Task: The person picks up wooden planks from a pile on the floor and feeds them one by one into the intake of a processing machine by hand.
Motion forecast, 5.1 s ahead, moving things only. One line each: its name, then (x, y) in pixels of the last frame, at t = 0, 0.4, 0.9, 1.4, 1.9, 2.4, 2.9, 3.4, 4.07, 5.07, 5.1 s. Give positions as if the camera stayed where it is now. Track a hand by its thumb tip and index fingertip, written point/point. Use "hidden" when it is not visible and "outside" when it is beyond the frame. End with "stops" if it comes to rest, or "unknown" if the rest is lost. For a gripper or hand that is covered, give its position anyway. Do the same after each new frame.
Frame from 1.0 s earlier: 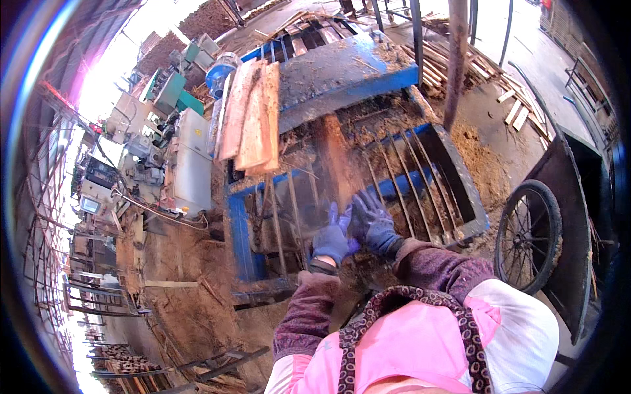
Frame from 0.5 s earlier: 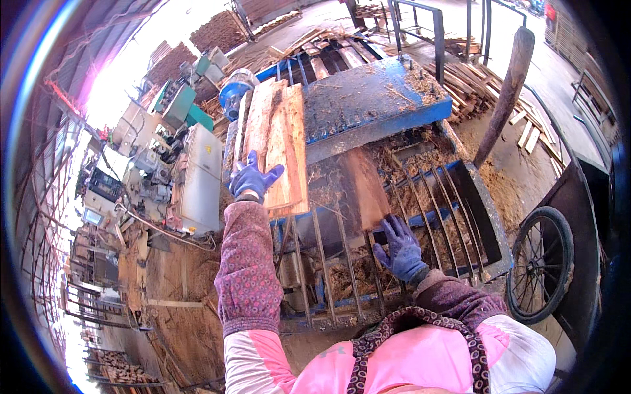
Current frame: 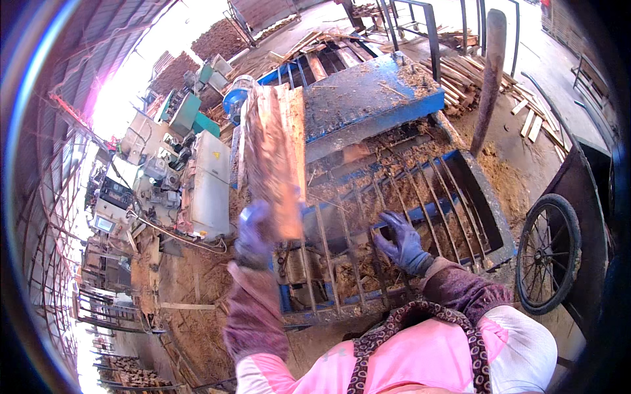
bark-backed wooden plank: (273, 163) (391, 228) (395, 201) (387, 172) (373, 146) hidden hidden hidden hidden hidden hidden
wide pale wooden plank: (279, 145) (279, 145) (279, 145) (279, 145) (273, 133) (377, 221) (381, 227) (372, 195) (348, 162) hidden hidden
orange-streaked wooden plank: (297, 138) (297, 138) (297, 138) (297, 138) (297, 138) (297, 138) (297, 138) (297, 138) (386, 210) (370, 185) (364, 183)
left hand: (272, 205)/(282, 197) (405, 294)/(391, 269) (406, 277)/(391, 242) (354, 194)/(330, 168) (295, 158)/(272, 140) (364, 266)/(365, 258) (400, 296)/(397, 262) (367, 231)/(359, 203) (404, 304)/(373, 270) (305, 180)/(288, 156) (295, 176)/(278, 154)
right hand: (382, 236)/(385, 214) (405, 266)/(402, 250) (405, 258)/(413, 229) (399, 221)/(405, 199) (399, 224)/(404, 201) (392, 256)/(388, 241) (388, 243)/(386, 233) (387, 225)/(390, 204) (396, 253)/(394, 244) (381, 235)/(390, 207) (381, 236)/(389, 209)

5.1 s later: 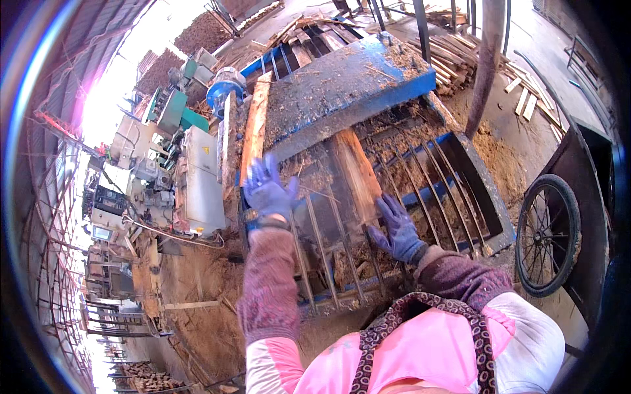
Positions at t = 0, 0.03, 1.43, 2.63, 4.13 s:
narrow orange wooden plank: (255, 125) (255, 125) (367, 173) hidden hidden
narrow bark-edged wooden plank: (229, 141) (229, 141) (229, 141) (358, 220) hidden
left hand: (290, 174)/(270, 151) (279, 170)/(260, 149) (375, 229)/(361, 201) (389, 299)/(375, 276) (358, 224)/(349, 204)
right hand: (373, 225)/(380, 196) (372, 227)/(379, 198) (393, 218)/(395, 197) (376, 266)/(372, 263) (382, 241)/(386, 216)

